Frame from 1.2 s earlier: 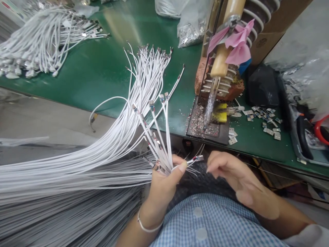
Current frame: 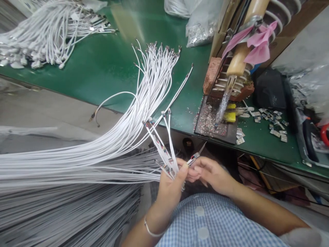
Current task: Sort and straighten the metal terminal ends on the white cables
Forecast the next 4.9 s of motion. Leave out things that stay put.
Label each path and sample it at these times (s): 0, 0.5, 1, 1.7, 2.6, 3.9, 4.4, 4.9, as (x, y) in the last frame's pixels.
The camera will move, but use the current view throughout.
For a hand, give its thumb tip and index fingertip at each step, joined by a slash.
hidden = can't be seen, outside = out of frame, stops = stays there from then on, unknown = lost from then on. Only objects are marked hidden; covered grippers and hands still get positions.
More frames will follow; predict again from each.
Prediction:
bunch of white cables with metal connectors: (166, 151) (168, 139) (173, 124) (175, 115) (175, 114) (173, 120) (175, 126) (166, 144)
single white cable with metal connector: (193, 159) (201, 148) (206, 139) (208, 132) (208, 130) (208, 134) (209, 137) (200, 173)
thin solder wire: hidden (215, 151) (219, 143) (220, 135) (218, 134) (218, 134) (217, 140) hidden
left hand: (187, 165)/(188, 167) (193, 152)/(191, 156) (199, 141)/(194, 145) (201, 133)/(197, 137) (201, 132)/(198, 136) (201, 137)/(199, 141) (201, 141)/(197, 146) (181, 154)/(183, 156)
right hand: (197, 167)/(192, 171) (224, 160)/(227, 162) (222, 151)/(228, 154) (223, 143)/(230, 147) (220, 142)/(227, 146) (219, 141)/(224, 145) (219, 148)/(225, 152) (217, 172)/(218, 177)

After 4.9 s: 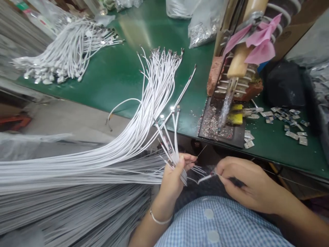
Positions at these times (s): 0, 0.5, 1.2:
bunch of white cables with metal connectors: (171, 148) (161, 156) (171, 164)
left hand: (186, 157)/(189, 158) (174, 164)/(172, 166) (184, 175)/(191, 185)
right hand: (224, 177)/(224, 183) (177, 191)/(172, 187) (192, 191)/(188, 189)

